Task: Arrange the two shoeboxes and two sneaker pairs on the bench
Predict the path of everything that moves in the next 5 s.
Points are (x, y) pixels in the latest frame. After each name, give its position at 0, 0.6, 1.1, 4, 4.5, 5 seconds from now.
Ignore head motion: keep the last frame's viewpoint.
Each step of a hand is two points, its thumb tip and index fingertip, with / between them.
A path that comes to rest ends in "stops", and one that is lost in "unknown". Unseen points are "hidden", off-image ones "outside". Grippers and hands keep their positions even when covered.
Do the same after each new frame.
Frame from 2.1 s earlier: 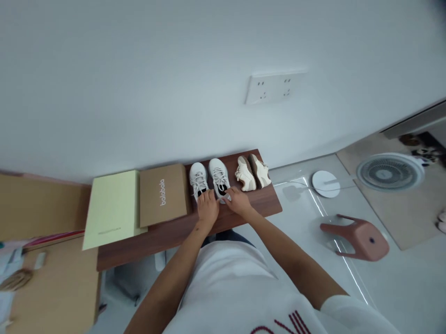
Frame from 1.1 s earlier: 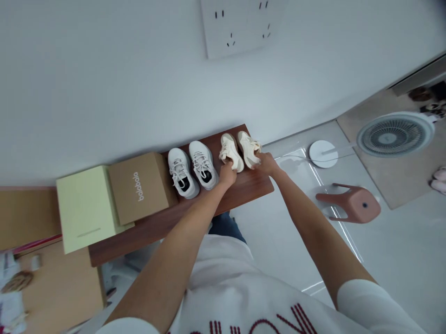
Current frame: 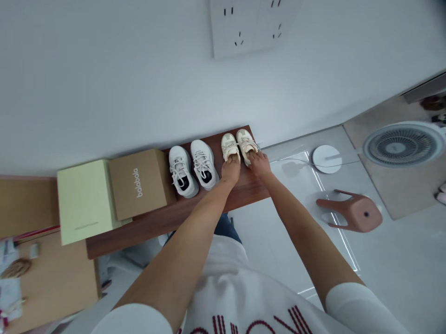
left hand: (237, 167)/(237, 156) (236, 162)/(237, 159) (177, 225)/(181, 228) (79, 239)/(83, 234) (115, 213)/(124, 206) (110, 221)/(102, 209)
right hand: (249, 166)/(248, 160) (247, 161)/(246, 158) (229, 206)/(228, 200) (101, 234)/(109, 215) (155, 204)/(161, 188) (151, 202)/(155, 203)

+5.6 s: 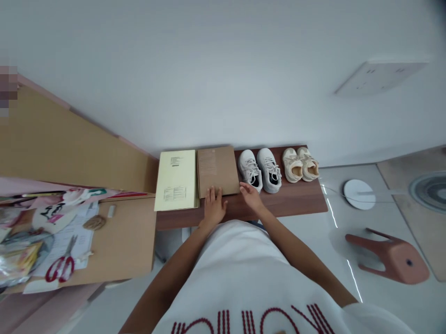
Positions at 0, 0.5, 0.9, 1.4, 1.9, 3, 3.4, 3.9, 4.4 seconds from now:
small cream sneaker: (292, 165) (292, 165) (292, 165) (292, 165) (301, 161) (297, 170) stops
small cream sneaker: (308, 164) (308, 164) (308, 164) (308, 164) (320, 160) (315, 169) stops
left hand: (226, 201)/(222, 190) (264, 185)/(258, 183) (254, 183)/(254, 185) (279, 191)/(272, 180) (306, 176)/(303, 175) (244, 215)/(242, 209) (195, 215)/(195, 210) (145, 205)/(146, 198) (152, 203)/(154, 197)
right hand: (241, 186)/(239, 183) (269, 185)/(273, 183) (287, 180)/(286, 180) (312, 181)/(313, 177) (323, 172)/(324, 176) (269, 210)/(261, 205) (224, 204)/(219, 191) (218, 202)/(218, 187) (190, 202)/(194, 190)

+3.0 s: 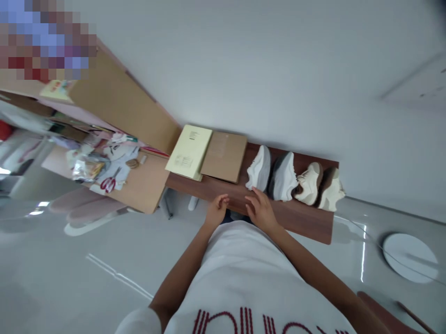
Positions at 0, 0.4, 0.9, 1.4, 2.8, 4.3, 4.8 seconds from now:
left hand: (225, 201)/(227, 196) (185, 183)/(188, 179) (156, 160)/(159, 156) (164, 162)/(167, 158) (167, 159)/(175, 162) (173, 161)/(177, 161) (176, 161)/(182, 161)
right hand: (249, 207)/(245, 199) (215, 185)/(215, 173) (213, 183)/(218, 170) (188, 172)/(196, 164) (194, 166)/(206, 164) (180, 166)/(193, 159) (178, 166)/(195, 163)

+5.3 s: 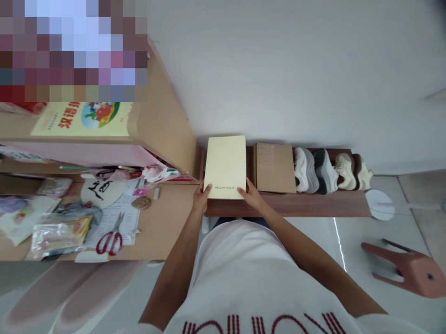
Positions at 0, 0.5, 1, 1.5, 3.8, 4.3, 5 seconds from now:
brown balabala shoebox: (275, 168) (275, 168) (275, 168) (275, 168) (279, 162) (284, 163) (272, 165)
left hand: (211, 184)/(208, 179) (215, 184)/(211, 178) (215, 183)/(210, 177) (214, 181)/(205, 176) (262, 176)/(258, 172) (263, 177)/(259, 177) (258, 179)/(250, 174)
right hand: (237, 188)/(240, 176) (240, 186)/(241, 178) (239, 184)/(241, 175) (243, 191)/(246, 181) (290, 177)/(283, 171) (310, 177)/(304, 168) (288, 178)/(284, 171)

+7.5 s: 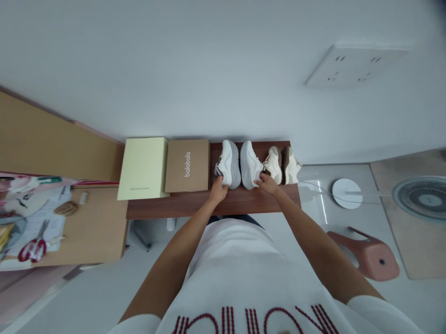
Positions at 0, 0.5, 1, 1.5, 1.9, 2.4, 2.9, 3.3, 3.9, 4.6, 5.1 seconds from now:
white lace-up sneaker: (251, 164) (248, 162) (246, 159) (244, 160) stops
small cream sneaker: (273, 165) (273, 165) (273, 165) (273, 165) (273, 165) (273, 165) (273, 165) (272, 165) (274, 161) (266, 154) (268, 156)
small cream sneaker: (291, 166) (291, 166) (291, 166) (291, 166) (291, 166) (291, 166) (290, 165) (289, 166) (291, 166) (285, 156) (283, 157)
left hand: (228, 186)/(226, 179) (230, 182)/(229, 176) (229, 181)/(231, 180) (227, 181)/(229, 181) (227, 182)/(228, 182) (240, 180)/(239, 170) (267, 190)/(269, 180) (268, 186)/(266, 180) (270, 176)/(272, 172) (270, 170)/(272, 168) (272, 172)/(273, 171)
right hand: (254, 181)/(256, 182) (248, 178)/(251, 173) (242, 177)/(245, 176) (239, 178)/(241, 178) (238, 179)/(240, 179) (252, 177)/(253, 173) (291, 180)/(290, 178) (290, 185)/(292, 179) (292, 177)/(292, 172) (285, 172)/(285, 168) (284, 173)/(283, 170)

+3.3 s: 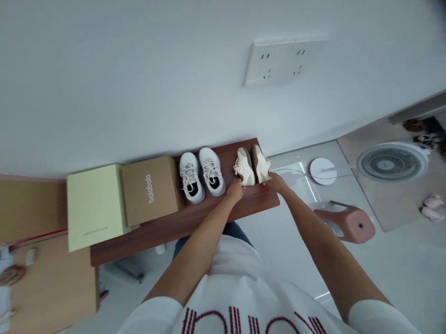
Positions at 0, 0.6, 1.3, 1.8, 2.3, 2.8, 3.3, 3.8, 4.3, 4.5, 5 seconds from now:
pale yellow shoebox: (96, 206) (96, 206) (96, 206) (96, 206) (96, 206) (96, 206) (96, 206) (96, 206) (96, 210) (91, 216) (82, 222)
small cream sneaker: (244, 167) (244, 163) (235, 158) (237, 159) (236, 159) (237, 165) stops
small cream sneaker: (261, 164) (262, 164) (254, 155) (253, 157) (252, 156) (254, 161) stops
left hand: (244, 189)/(241, 184) (243, 180)/(244, 175) (241, 175)/(243, 171) (244, 175)/(245, 174) (247, 173)/(247, 172) (218, 202)/(220, 202) (154, 245)/(158, 251) (47, 252)/(62, 245) (67, 232)/(90, 226) (48, 243)/(68, 234) (84, 264)/(80, 244)
right hand: (265, 183)/(266, 176) (264, 176)/(263, 171) (257, 172)/(256, 169) (256, 173)/(255, 170) (253, 172)/(254, 169) (251, 188)/(249, 185) (213, 225)/(210, 219) (111, 248)/(113, 237) (106, 232)/(125, 212) (100, 234)/(119, 216) (106, 232)/(113, 230)

